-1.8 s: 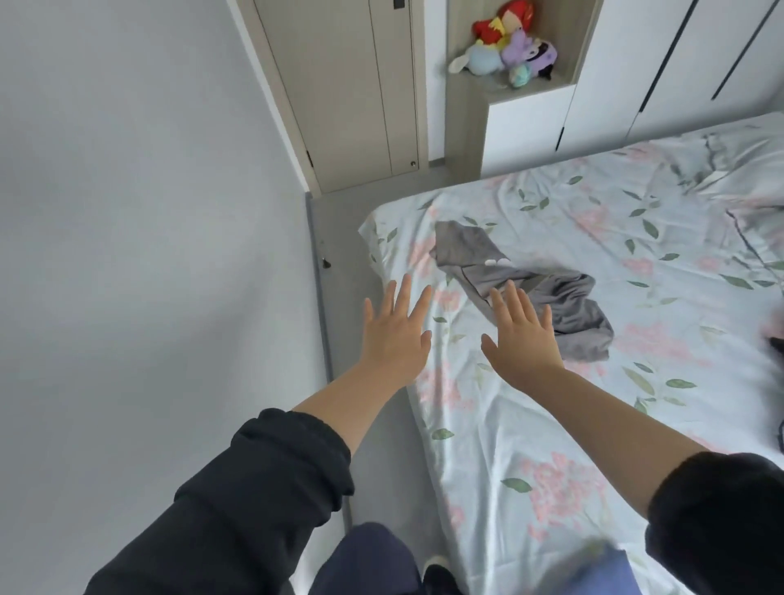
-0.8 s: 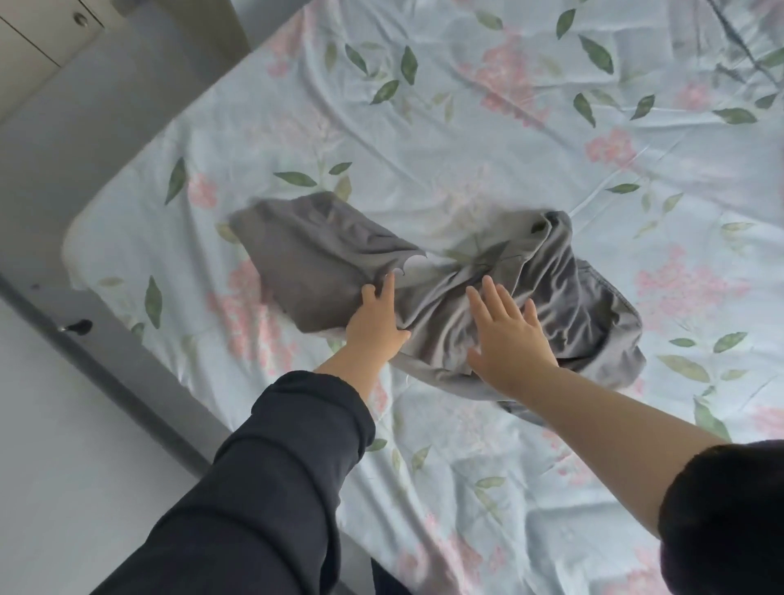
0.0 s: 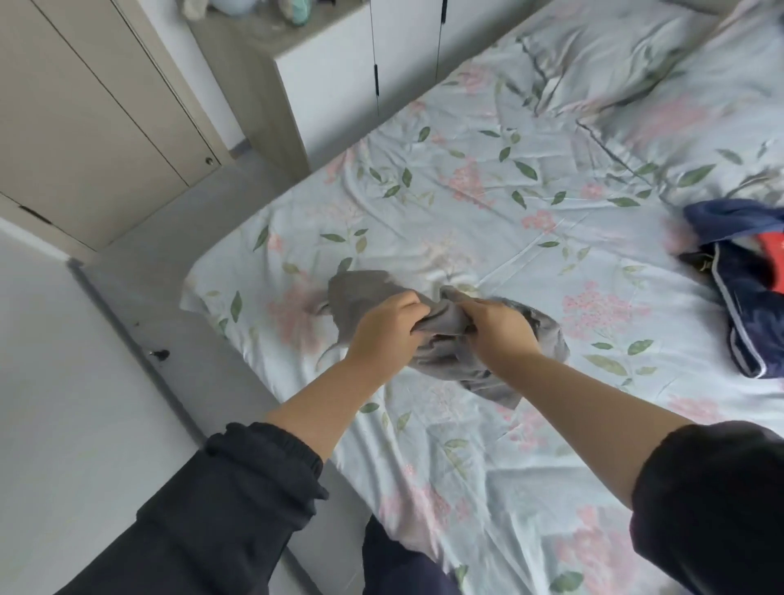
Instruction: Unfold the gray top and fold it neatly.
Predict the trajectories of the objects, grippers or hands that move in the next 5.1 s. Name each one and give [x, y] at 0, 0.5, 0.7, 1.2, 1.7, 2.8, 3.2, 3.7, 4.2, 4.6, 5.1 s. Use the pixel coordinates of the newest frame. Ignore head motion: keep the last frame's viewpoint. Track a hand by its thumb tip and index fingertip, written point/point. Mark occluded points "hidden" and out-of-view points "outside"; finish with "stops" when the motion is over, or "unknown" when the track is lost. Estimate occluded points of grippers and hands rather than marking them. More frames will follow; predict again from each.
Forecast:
gray printed T-shirt: [446, 337] outside outside outside hidden outside outside outside outside outside outside
left hand: [416, 331]/[411, 332] outside unknown
right hand: [468, 325]/[456, 313] outside unknown

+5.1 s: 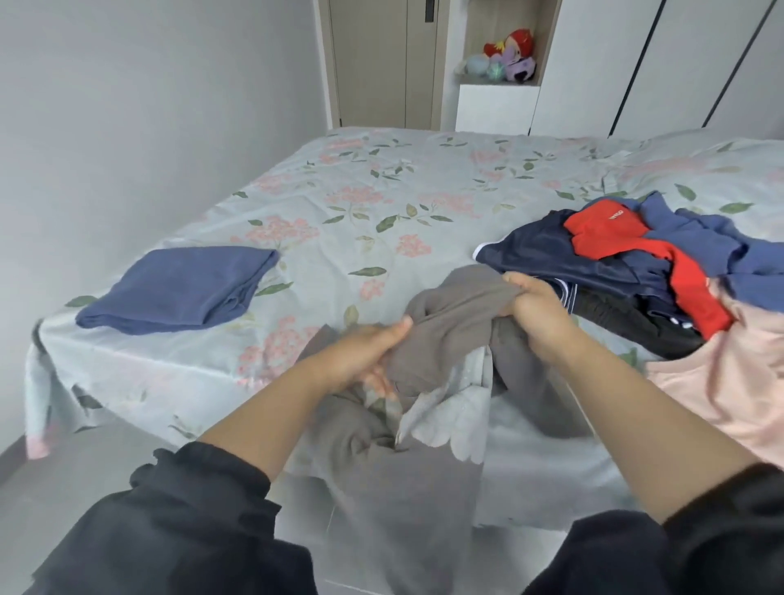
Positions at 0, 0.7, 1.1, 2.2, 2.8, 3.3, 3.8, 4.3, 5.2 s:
gray printed T-shirt: [429, 399] [461, 332] [479, 367] [449, 283] [443, 347] [434, 390] [430, 364] [427, 371] [429, 370]
left hand: [413, 317]/[417, 355] [379, 184]/[392, 189] [407, 237]/[419, 228] outside [274, 183]/[266, 182] [269, 223]/[276, 235] [407, 290]/[390, 259] [436, 340]/[428, 314] [464, 368]/[451, 337]
right hand: [495, 307]/[490, 299] [504, 169]/[501, 197] [493, 283]/[463, 234] outside [570, 79]/[562, 109] [529, 204]/[562, 213] [471, 288]/[491, 258] [556, 320]/[577, 313] [517, 357]/[515, 361]

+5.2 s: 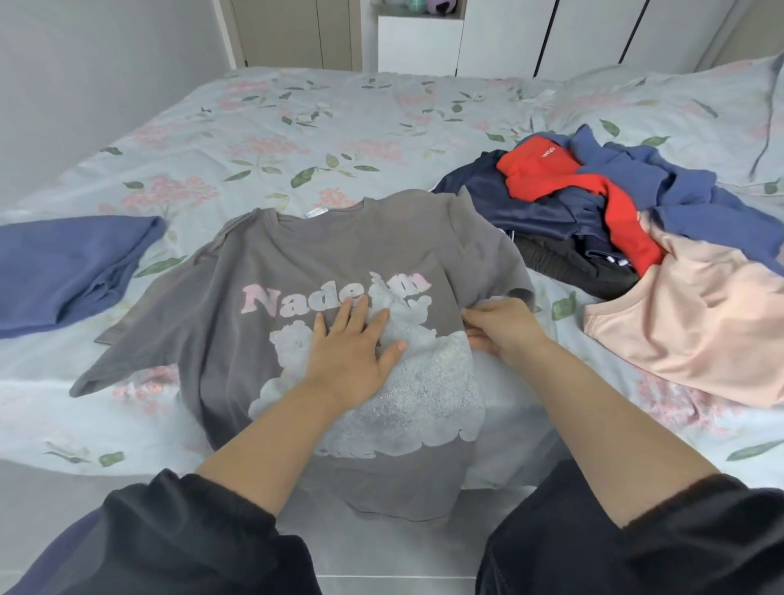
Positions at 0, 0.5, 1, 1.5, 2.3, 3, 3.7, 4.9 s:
gray printed T-shirt: [361, 343] [359, 345] [364, 349] [363, 352] [377, 353] [369, 345] [382, 348] [373, 359]
left hand: [400, 337]/[385, 302] [395, 339]/[385, 303] [391, 336]/[382, 301] [389, 335]/[379, 298] [407, 325]/[397, 288] [424, 339]/[423, 301] [505, 346]/[507, 353] [480, 332]/[498, 313]
right hand: [457, 316]/[456, 321] [455, 300]/[448, 304] [510, 299]/[500, 306] [534, 393]/[507, 365] [573, 306]/[567, 329] [563, 254]/[584, 248] [579, 403]/[586, 410] [573, 367]/[587, 412]

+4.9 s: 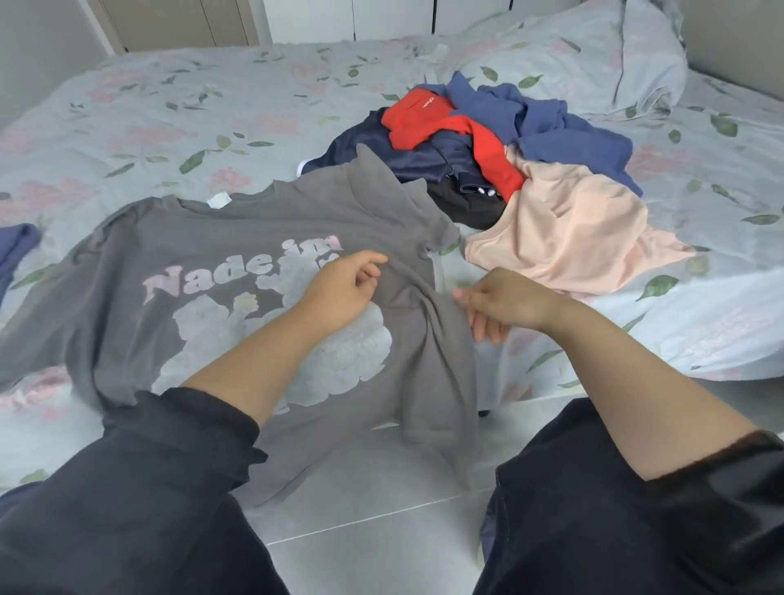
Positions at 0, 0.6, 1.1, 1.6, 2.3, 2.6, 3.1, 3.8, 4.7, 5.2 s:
gray printed T-shirt: [270, 319] [271, 309] [275, 313] [278, 312] [272, 311] [273, 308] [270, 305] [273, 303] [270, 305] [276, 304]
left hand: [368, 276]/[384, 256] [324, 289]/[320, 261] [290, 263]/[277, 237] [292, 265]/[278, 238] [292, 264]/[279, 237] [291, 263]/[280, 236] [290, 263]/[279, 237] [315, 264]/[319, 241] [316, 266]/[319, 242] [263, 287]/[265, 260]
right hand: [451, 290]/[470, 327] [453, 256]/[457, 243] [368, 205]/[384, 200] [380, 153]/[384, 116] [384, 187]/[406, 184] [389, 152]/[392, 146] [416, 104]/[419, 90] [473, 181]/[454, 164] [470, 162]/[471, 121] [312, 238]/[320, 208]

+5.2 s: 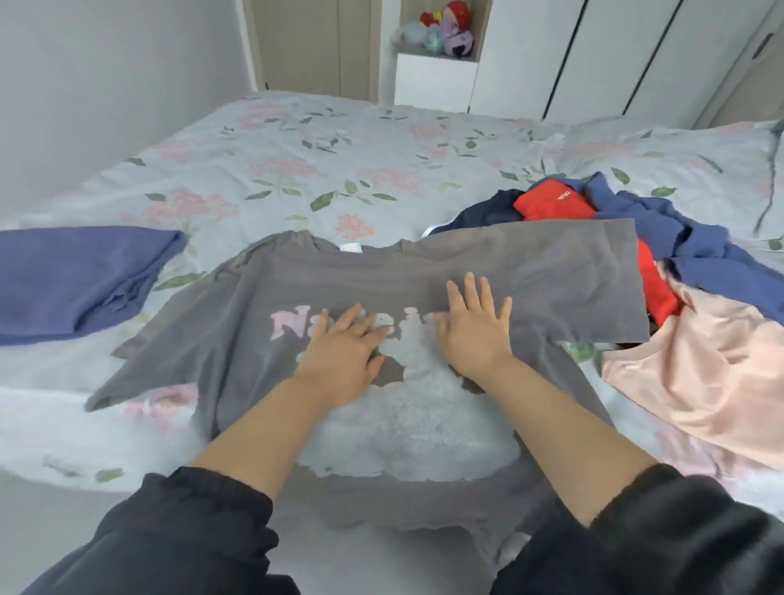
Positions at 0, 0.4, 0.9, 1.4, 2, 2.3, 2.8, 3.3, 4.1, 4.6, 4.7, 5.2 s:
gray printed T-shirt: [386, 368] [389, 374] [390, 372] [402, 375] [397, 380] [401, 378] [398, 378] [399, 380] [398, 383] [404, 367] stops
left hand: [380, 349]/[386, 320] [148, 345]/[111, 338] [128, 315]/[122, 330] [221, 310]/[229, 296] [189, 361]/[195, 352] [169, 348]/[176, 355] [239, 352]/[233, 307] [201, 364]/[185, 357] [302, 373]/[293, 335] [443, 353]/[431, 320] [461, 353]/[449, 319] [461, 351]/[454, 317]
right hand: [440, 311]/[451, 281] [339, 355]/[346, 320] [344, 353]/[349, 322] [394, 309]/[387, 305] [360, 332]/[341, 327] [378, 343]/[356, 347] [328, 346]/[316, 319] [321, 364]/[318, 329] [352, 351]/[359, 318] [539, 313]/[541, 292] [594, 310]/[618, 288] [624, 300]/[632, 297]

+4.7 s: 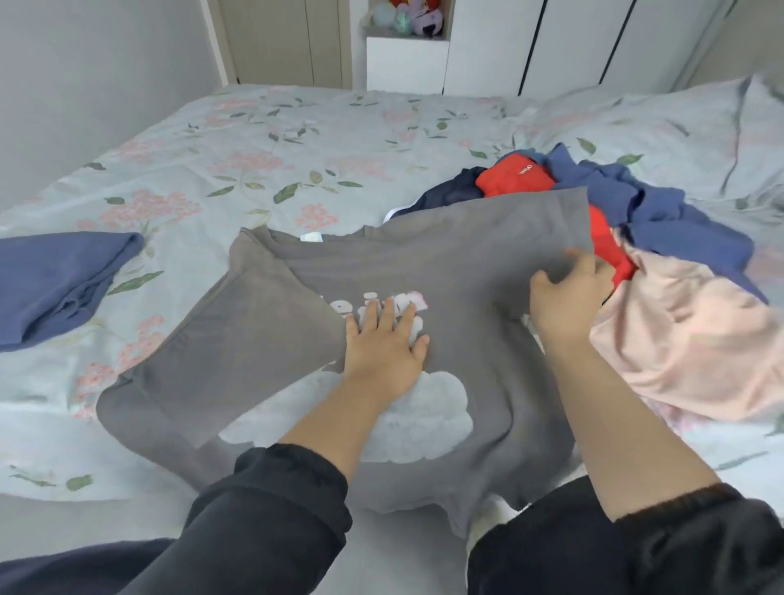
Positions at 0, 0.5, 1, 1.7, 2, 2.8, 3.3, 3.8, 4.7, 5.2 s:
gray printed T-shirt: [368, 350] [371, 353] [347, 363] [358, 365] [360, 364] [347, 356] [344, 344] [338, 399] [341, 395] [350, 386]
left hand: [420, 333]/[409, 301] [419, 332]/[413, 298] [289, 317]/[283, 290] [338, 314]/[348, 307] [337, 321]/[335, 295] [252, 235]/[236, 234] [234, 204]/[228, 204] [206, 306]/[200, 309] [265, 327]/[275, 291] [260, 324]/[263, 281]
right hand: [545, 280]/[568, 257] [576, 268]/[585, 265] [393, 318]/[396, 313] [412, 339]/[417, 350] [394, 324]/[393, 304] [380, 227]/[373, 219] [391, 190]/[402, 192] [432, 288]/[427, 286] [376, 334]/[373, 292] [406, 324]/[403, 277]

